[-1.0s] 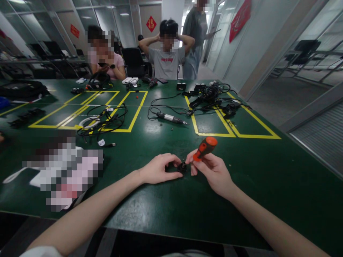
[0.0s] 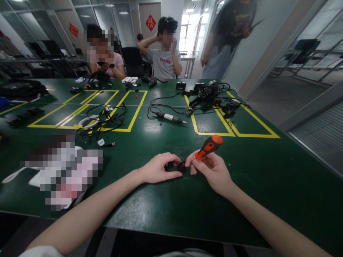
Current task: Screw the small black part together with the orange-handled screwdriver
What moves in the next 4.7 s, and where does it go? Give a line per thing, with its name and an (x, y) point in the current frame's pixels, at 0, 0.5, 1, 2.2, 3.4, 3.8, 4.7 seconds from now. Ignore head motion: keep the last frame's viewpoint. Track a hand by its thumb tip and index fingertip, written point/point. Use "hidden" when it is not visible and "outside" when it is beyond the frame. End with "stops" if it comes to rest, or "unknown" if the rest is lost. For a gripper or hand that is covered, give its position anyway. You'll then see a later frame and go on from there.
orange-handled screwdriver: (204, 152) (204, 152) (203, 148) (202, 152) (215, 163) (204, 150) (203, 154)

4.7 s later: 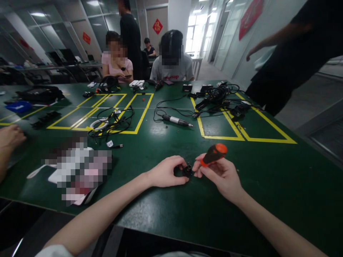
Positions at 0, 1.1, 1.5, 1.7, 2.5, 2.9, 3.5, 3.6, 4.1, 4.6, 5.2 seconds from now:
orange-handled screwdriver: (208, 158) (209, 157) (210, 156) (210, 157) (205, 153) (209, 165) (209, 157) (208, 158) (208, 162) (206, 152) (210, 158)
left hand: (198, 182)/(196, 174) (86, 172)/(91, 175) unknown
right hand: (210, 167)/(207, 165) (211, 166)/(204, 170) (211, 165)/(206, 172) (211, 166)/(206, 173) (207, 164)/(209, 171) (204, 171)/(207, 173) (205, 168)/(208, 168) (206, 168)/(209, 170) (204, 170)/(207, 171) (209, 168)/(207, 165) (207, 169)/(207, 170)

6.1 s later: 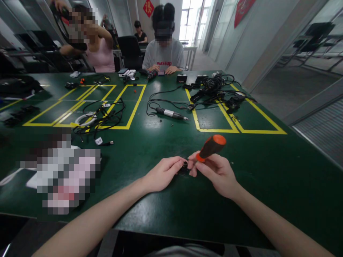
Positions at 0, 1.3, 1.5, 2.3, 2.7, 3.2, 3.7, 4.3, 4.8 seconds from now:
orange-handled screwdriver: (205, 152) (206, 159) (204, 148) (211, 152) (204, 149) (206, 141) (196, 139) stops
small black plastic part: (184, 168) (185, 166) (185, 168) (184, 168) (184, 168) (184, 168) (182, 166) (180, 156) (194, 156)
black and metal cylindrical piece with stem: hidden hidden hidden hidden hidden hidden (174, 167) (177, 153) (206, 152)
left hand: (195, 162)/(201, 171) (195, 161)/(201, 170) (196, 162)/(201, 170) (196, 162)/(202, 170) (195, 162)/(202, 169) (194, 166)/(202, 168) (195, 176)/(196, 168) (200, 165)/(190, 164) (182, 152)/(186, 151)
right hand: (206, 164)/(201, 164) (202, 167)/(205, 168) (206, 160)/(201, 163) (203, 164)/(204, 162) (203, 162)/(200, 159) (208, 154)/(207, 155) (213, 143)/(212, 146) (194, 166)/(194, 156) (210, 159)/(208, 152)

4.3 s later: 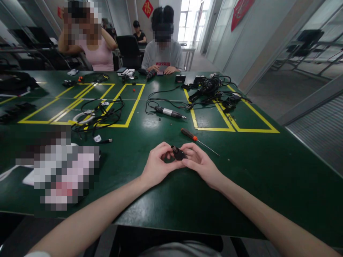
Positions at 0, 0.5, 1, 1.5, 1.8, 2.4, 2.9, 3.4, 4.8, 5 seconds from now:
small black plastic part: (178, 153) (193, 153) (192, 160) (191, 160) (191, 160) (191, 160) (181, 179) (177, 167) (181, 165) (192, 164)
black and metal cylindrical piece with stem: (176, 151) (204, 149) (201, 156) (206, 151) (212, 139) (202, 170) (219, 206) (213, 175) (192, 164) (203, 164)
left hand: (198, 162)/(188, 161) (181, 150)/(185, 149) (181, 150)/(184, 150) (183, 151)/(185, 151) (184, 152)/(186, 154) (194, 166)/(195, 161) (205, 200)/(198, 178) (193, 171)/(197, 165) (183, 156)/(190, 152) (183, 156)/(189, 152)
right hand: (193, 162)/(192, 153) (208, 156)/(206, 150) (207, 162)/(205, 159) (206, 153)/(205, 151) (216, 139)/(216, 139) (202, 149)/(203, 146) (226, 225)/(216, 200) (218, 185)/(218, 176) (191, 171)/(191, 166) (203, 169)/(202, 165)

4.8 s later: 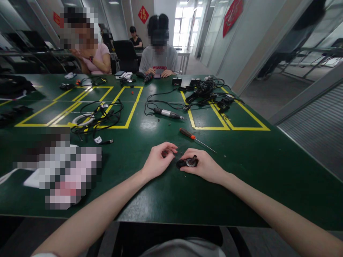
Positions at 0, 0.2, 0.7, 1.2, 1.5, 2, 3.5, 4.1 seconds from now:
small black plastic part: (181, 163) (191, 163) (285, 156) (290, 156) stops
black and metal cylindrical piece with stem: (191, 162) (202, 162) (305, 161) stops
right hand: (191, 169)/(190, 164) (202, 167)/(201, 163) (289, 157)/(295, 162) (296, 154)/(286, 147) (200, 160)/(190, 163) (208, 159)/(204, 164) (188, 181)/(187, 181) (229, 162)/(227, 165)

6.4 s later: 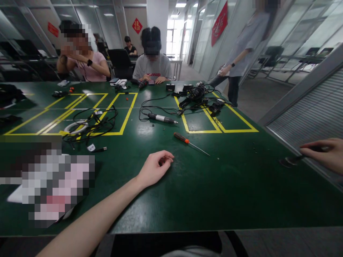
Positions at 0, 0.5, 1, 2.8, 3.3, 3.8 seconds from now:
right hand: (302, 145)/(308, 154) (293, 155)/(303, 158) (293, 161)/(307, 160) unknown

